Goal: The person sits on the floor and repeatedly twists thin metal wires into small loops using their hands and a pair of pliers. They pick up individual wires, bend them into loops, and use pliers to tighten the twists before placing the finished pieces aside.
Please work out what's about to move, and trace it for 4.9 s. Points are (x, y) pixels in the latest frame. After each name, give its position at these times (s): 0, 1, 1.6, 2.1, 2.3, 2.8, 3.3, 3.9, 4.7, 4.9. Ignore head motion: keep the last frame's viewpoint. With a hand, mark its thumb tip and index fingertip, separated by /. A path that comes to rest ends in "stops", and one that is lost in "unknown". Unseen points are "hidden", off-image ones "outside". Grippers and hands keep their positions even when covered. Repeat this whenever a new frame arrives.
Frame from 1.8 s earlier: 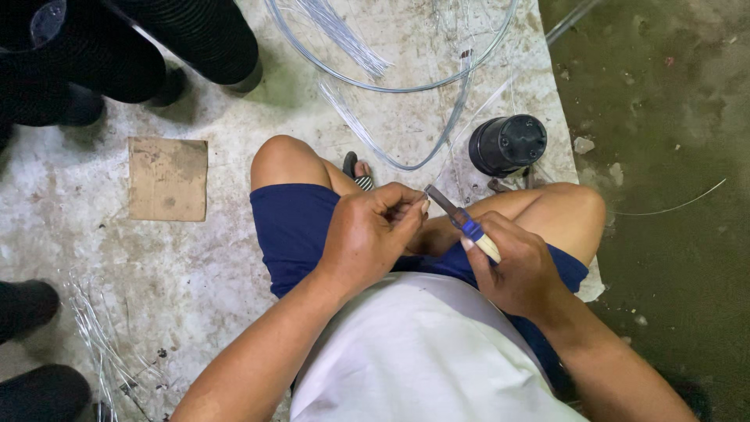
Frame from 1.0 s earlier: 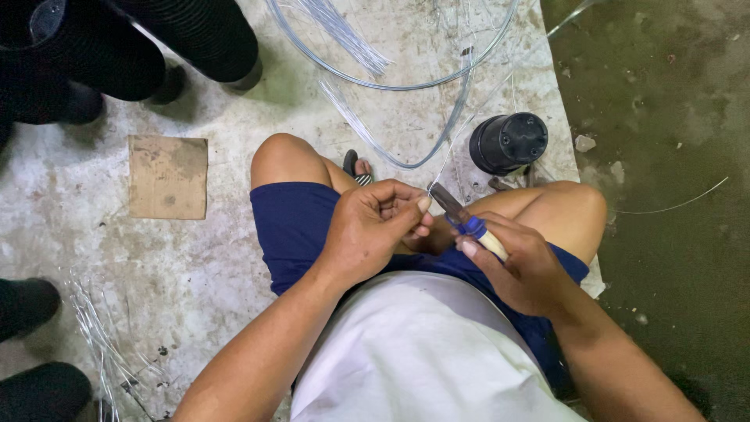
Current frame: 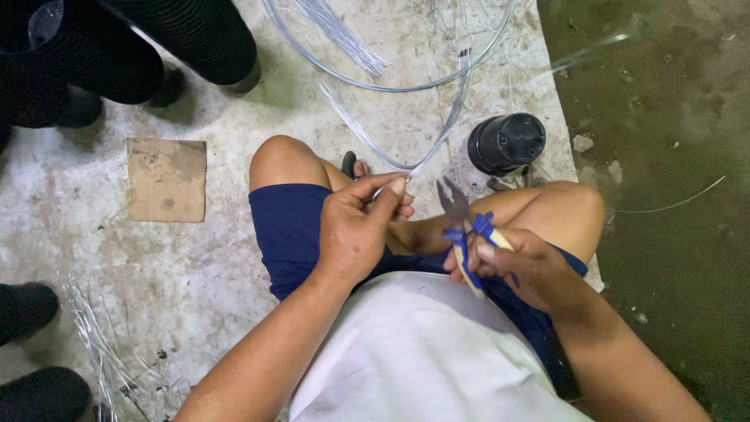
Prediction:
blue and cream handled pliers: (465, 227) (524, 125) (528, 136) stops
twisted multi-strand wire hanger: (492, 100) (407, 109) (420, 139) (385, 172) (390, 179) (406, 189) (387, 194) (433, 155) hidden hidden
left hand: (399, 187)/(407, 180) (416, 202)/(416, 192) (432, 210)/(436, 204) (407, 186)/(418, 193) (374, 151)/(387, 154) (363, 129)/(377, 130) (339, 136)/(350, 135) (331, 146)/(287, 113) (326, 153)/(303, 142) (324, 152)/(305, 144)
right hand: (490, 251)/(466, 255) (491, 139)/(507, 121) (450, 209)/(451, 223) (425, 235)/(429, 244) (444, 249)/(450, 251) (485, 280)/(487, 293) (459, 251)/(454, 243) (453, 186)/(453, 187) (422, 177)/(418, 169) (416, 185)/(415, 184)

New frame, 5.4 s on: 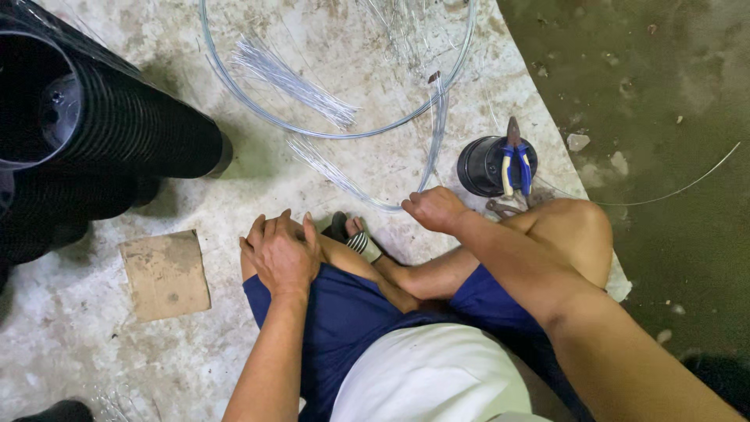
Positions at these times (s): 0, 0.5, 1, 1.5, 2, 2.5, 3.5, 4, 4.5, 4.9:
long thin bent wire: (412, 205) (409, 272) (405, 280) (430, 325) (432, 335) (418, 331) (416, 343) (372, 272) (369, 312) (393, 361)
left hand: (307, 217)/(288, 212) (368, 254)/(368, 251) (257, 245)/(260, 225) (314, 229)/(329, 214) (306, 210)/(319, 188) (353, 212)/(363, 193) (336, 222)/(358, 206) (292, 219)/(313, 206) (203, 302)/(227, 298) (174, 381)/(191, 389)
right hand: (414, 209)/(414, 207) (433, 266)/(435, 258) (449, 253)/(452, 223) (459, 265)/(449, 247) (456, 288)/(441, 269) (425, 275)/(417, 256) (404, 262)/(404, 223) (383, 268)/(379, 259) (460, 309)/(464, 303) (531, 350)/(553, 354)

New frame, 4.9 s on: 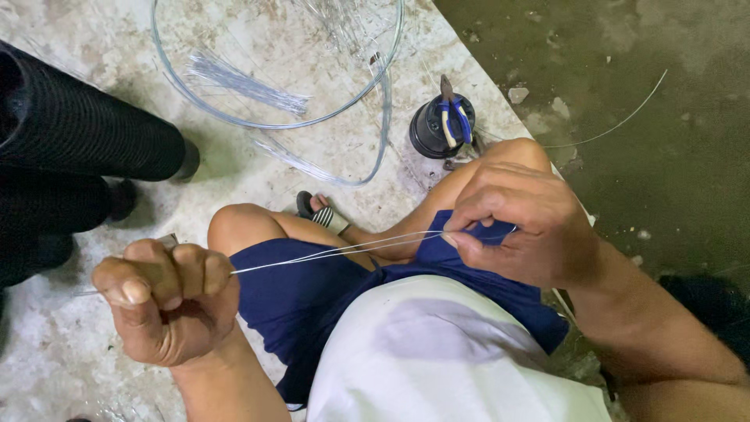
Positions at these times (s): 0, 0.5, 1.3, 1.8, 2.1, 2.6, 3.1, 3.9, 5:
long thin bent wire: (322, 254) (318, 235) (308, 257) (302, 279) (302, 279) (313, 287) (361, 204) (363, 212) (354, 182)
left hand: (130, 292)/(147, 299) (139, 247)/(157, 248) (394, 225)/(391, 215) (384, 222)/(384, 217) (383, 225)/(383, 220) (382, 238)/(380, 235) (386, 239)/(382, 256) (383, 249)/(383, 266) (390, 254)/(385, 260)
right hand: (451, 233)/(462, 225) (456, 225)/(459, 216) (406, 230)/(405, 227) (408, 223)/(399, 223) (402, 225)/(403, 229) (396, 235)/(395, 234) (407, 252)/(398, 233) (403, 254)/(400, 245) (413, 253)/(412, 244)

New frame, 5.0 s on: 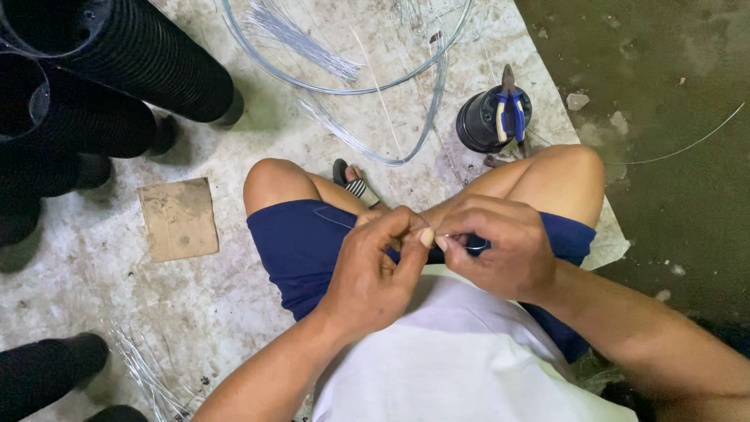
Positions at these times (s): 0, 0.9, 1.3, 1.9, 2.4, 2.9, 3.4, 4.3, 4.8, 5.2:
long thin bent wire: (400, 158) (442, 229) (443, 216) (311, 188) (304, 164) (315, 162) (309, 156) (322, 210) (383, 189) (389, 201)
short straight wire: hidden hidden hidden hidden hidden (362, 93) (396, 143) (447, 179) (423, 176) (424, 200)
left hand: (425, 238)/(418, 244) (422, 242)/(434, 218) (358, 244)/(369, 221) (331, 233)/(307, 202) (301, 179)/(295, 165) (307, 174)/(302, 163) (303, 169)/(300, 162) (404, 166)/(404, 158) (403, 189)/(407, 178) (420, 201)/(426, 189)
right hand: (446, 241)/(448, 232) (483, 231)/(488, 244) (597, 171)/(604, 200) (397, 168)/(404, 181) (382, 104)/(381, 105) (371, 93)/(371, 88) (407, 130)/(410, 132) (473, 170)/(471, 166) (449, 176)/(447, 168) (465, 171)/(460, 168)

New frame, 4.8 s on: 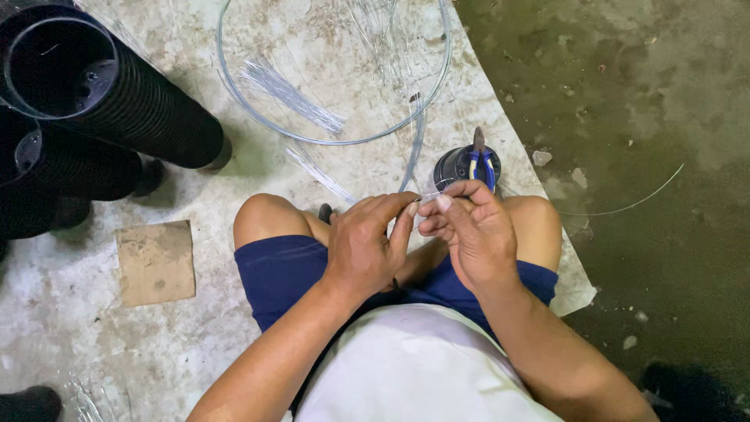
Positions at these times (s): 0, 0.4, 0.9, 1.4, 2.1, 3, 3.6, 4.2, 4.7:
long thin bent wire: (393, 209) (394, 222) (323, 257) (316, 269) (312, 273) (317, 277) (315, 279) (378, 246) (314, 249)
short straight wire: (427, 199) (426, 222) (427, 214) (419, 225) (417, 233) (415, 238) (414, 239) (414, 236) (420, 243)
left hand: (412, 209)/(414, 200) (425, 221)/(429, 211) (407, 234)/(419, 209) (407, 242)/(409, 223) (405, 247)/(409, 230) (410, 243)/(410, 237) (410, 248)/(408, 238) (407, 239)/(405, 233) (418, 249)/(414, 240)
right hand: (447, 202)/(446, 195) (463, 197)/(458, 195) (459, 198)/(461, 205) (459, 217)/(447, 213) (456, 222)/(447, 214) (442, 226)/(440, 221) (439, 232)/(439, 225) (431, 242)/(434, 237) (437, 253)/(436, 245)

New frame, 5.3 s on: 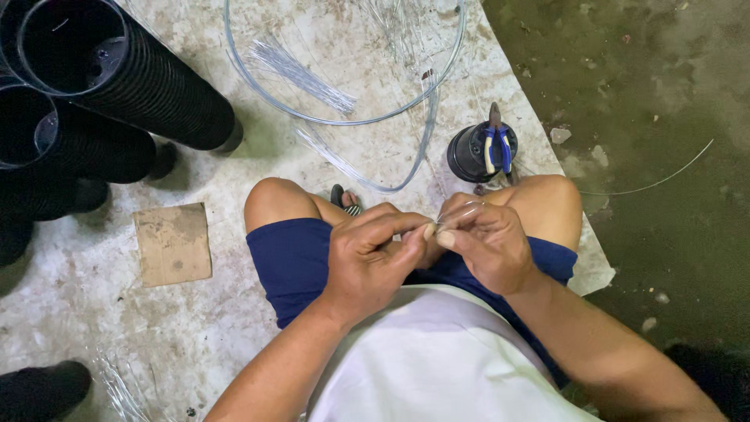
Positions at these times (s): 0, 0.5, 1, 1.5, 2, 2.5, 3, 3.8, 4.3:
long thin bent wire: (393, 238) (322, 228) (328, 246) (323, 231) (333, 245) (322, 234) (320, 242) (328, 251) (334, 230)
short straight wire: (432, 224) (440, 231) (432, 224) (431, 221) (437, 250) (427, 223) (424, 218) (423, 237) (438, 248)
left hand: (424, 235)/(426, 224) (428, 241)/(431, 230) (424, 231)/(424, 222) (423, 233)/(426, 218) (423, 256)/(432, 242) (416, 234)/(424, 215) (415, 229)/(418, 215) (431, 245)/(432, 236) (426, 262)/(423, 257)
right hand: (445, 239)/(442, 239) (453, 220)/(455, 218) (449, 235)/(442, 237) (445, 227)/(448, 225) (444, 238)/(441, 243) (442, 224)/(439, 230) (433, 224)/(436, 220) (458, 237)/(449, 234) (453, 243)/(451, 248)

